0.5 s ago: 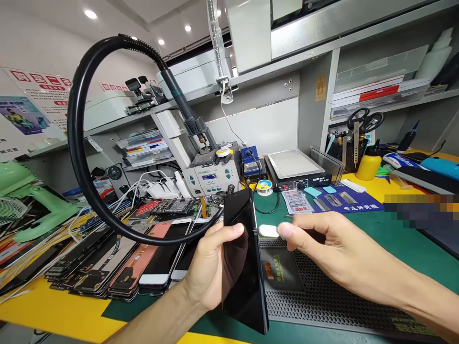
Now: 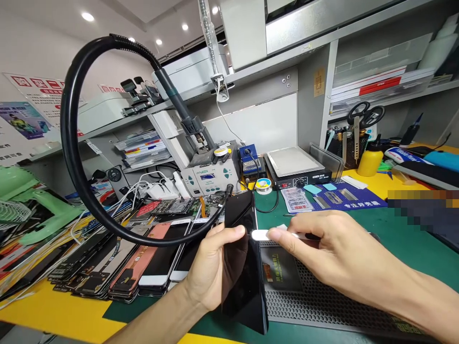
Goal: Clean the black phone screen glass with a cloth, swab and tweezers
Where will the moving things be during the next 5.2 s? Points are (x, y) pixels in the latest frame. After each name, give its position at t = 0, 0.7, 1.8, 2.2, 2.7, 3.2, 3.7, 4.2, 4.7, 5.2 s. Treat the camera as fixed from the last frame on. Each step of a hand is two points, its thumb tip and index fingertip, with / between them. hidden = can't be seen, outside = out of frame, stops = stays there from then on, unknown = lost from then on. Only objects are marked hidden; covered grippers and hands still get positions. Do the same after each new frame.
black phone screen: (243, 259) (244, 261) (235, 246) (233, 243) (234, 243) (233, 242) (233, 246) stops
white toothbrush-style cleaning brush: (299, 236) (301, 223) (304, 256) (285, 255) (284, 238) (299, 247) (301, 247) (305, 250) stops
left hand: (247, 228)/(244, 229) (248, 231)/(258, 219) (237, 222)/(241, 213) (238, 220)/(241, 213) (236, 219)/(239, 214) (235, 218)/(239, 212) (234, 221)/(239, 212) (235, 220)/(239, 214) (234, 219)/(236, 215) (234, 219)/(232, 217)
right hand: (271, 237)/(316, 261) (284, 213)/(310, 250) (278, 256)/(312, 272) (260, 255)/(298, 281) (265, 240)/(304, 262) (273, 249)/(317, 267) (272, 249)/(318, 270) (276, 252)/(320, 274) (275, 254)/(320, 272) (278, 251)/(321, 270)

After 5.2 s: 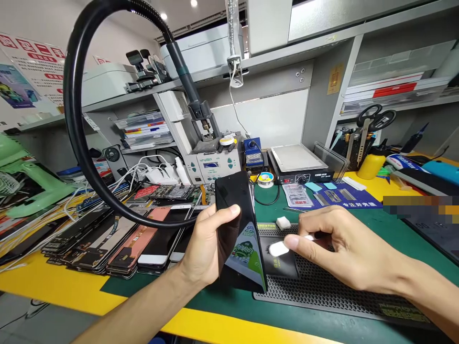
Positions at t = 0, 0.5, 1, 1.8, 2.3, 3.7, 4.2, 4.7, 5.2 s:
black phone screen: (239, 230) (242, 233) (244, 236) (245, 240) (247, 245) (240, 231) (237, 228) (238, 230) (242, 235)
white toothbrush-style cleaning brush: (308, 238) (308, 235) (306, 232) (311, 234) (307, 238) (328, 188) (322, 199) (320, 208) (336, 210)
metal tweezers: (296, 210) (296, 210) (296, 210) (296, 210) (296, 210) (296, 210) (296, 210) (296, 210) (330, 173)
left hand: (241, 205)/(241, 202) (246, 209)/(248, 202) (248, 211)/(251, 207) (251, 215)/(256, 205) (253, 218)/(258, 203) (246, 209)/(248, 196) (242, 205)/(243, 204) (244, 207)/(242, 204) (246, 209)/(249, 205)
right hand: (283, 238)/(321, 258) (284, 233)/(318, 252) (284, 233)/(315, 251) (290, 231)/(323, 253) (290, 237)/(319, 258) (313, 184)/(337, 209) (316, 204)/(315, 194) (322, 217)/(319, 206) (312, 191)/(316, 191)

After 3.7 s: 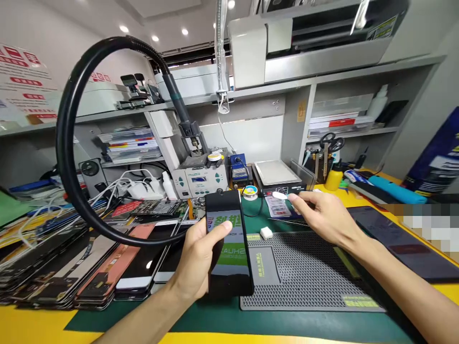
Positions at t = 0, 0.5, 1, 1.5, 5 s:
white toothbrush-style cleaning brush: (300, 200) (299, 209) (298, 217) (308, 218) (308, 218)
metal tweezers: (294, 223) (294, 223) (294, 223) (300, 187) (271, 220)
left hand: (233, 221)/(235, 210) (229, 218)/(231, 217) (231, 220)/(229, 217) (233, 221)/(236, 218) (228, 217)/(229, 222)
right hand: (288, 196)/(308, 217) (294, 214)/(293, 205) (299, 225)/(297, 216) (287, 202)/(290, 202) (259, 229)/(261, 228)

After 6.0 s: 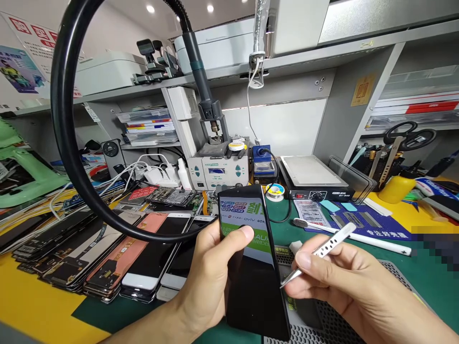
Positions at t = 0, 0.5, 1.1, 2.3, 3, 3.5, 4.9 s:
metal tweezers: (321, 252) (316, 255) (320, 251) (321, 250) (315, 258) (313, 260) (312, 263)
left hand: (254, 226)/(260, 215) (255, 226)/(256, 225) (257, 227)/(261, 213) (255, 228)/(260, 214) (252, 224)/(255, 226) (252, 224)/(253, 230) (254, 225)/(259, 231)
right hand: (293, 247)/(299, 262) (290, 246)/(297, 263) (290, 242)/(299, 264) (293, 240)/(303, 262) (289, 249)/(298, 269) (286, 249)/(294, 268) (285, 255)/(303, 280)

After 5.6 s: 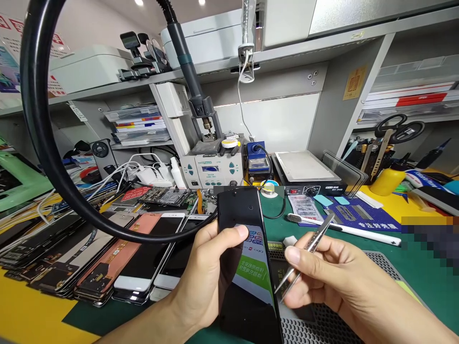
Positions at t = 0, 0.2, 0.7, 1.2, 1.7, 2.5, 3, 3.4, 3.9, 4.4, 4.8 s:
metal tweezers: (306, 254) (306, 254) (304, 257) (305, 255) (311, 247) (315, 250) (320, 243) (319, 244) (319, 240) (315, 244) (304, 258)
left hand: (248, 228)/(256, 227) (250, 229)/(260, 225) (248, 228)/(259, 219) (251, 228)/(260, 217) (252, 230)/(261, 229) (251, 233)/(253, 240) (259, 242)/(277, 237) (261, 242)/(275, 236) (262, 239)/(272, 227) (259, 240)/(268, 235) (247, 230)/(253, 238)
right hand: (278, 242)/(292, 261) (278, 242)/(290, 261) (279, 249)/(290, 267) (278, 246)/(291, 263) (284, 240)/(293, 260) (286, 250)/(294, 268) (292, 237)/(294, 253) (288, 236)/(295, 254) (288, 232)/(296, 254) (285, 235)/(295, 254) (276, 254)/(290, 271)

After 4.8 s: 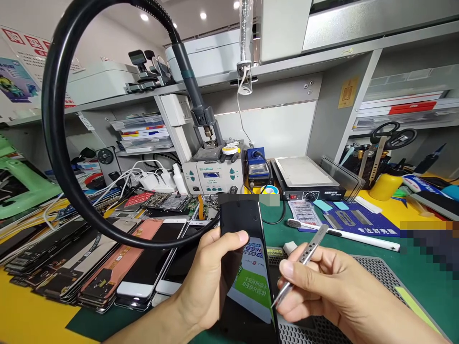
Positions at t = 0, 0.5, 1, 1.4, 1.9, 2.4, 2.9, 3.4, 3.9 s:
metal tweezers: (301, 263) (300, 263) (302, 259) (301, 262) (299, 273) (298, 279) (300, 267) (306, 256) (310, 254)
right hand: (275, 259)/(289, 276) (274, 260)/(288, 279) (273, 252)/(282, 268) (274, 253)/(283, 271) (276, 267)/(290, 286) (276, 274)/(287, 296) (276, 262)/(288, 282) (279, 250)/(288, 267) (285, 246)/(292, 265)

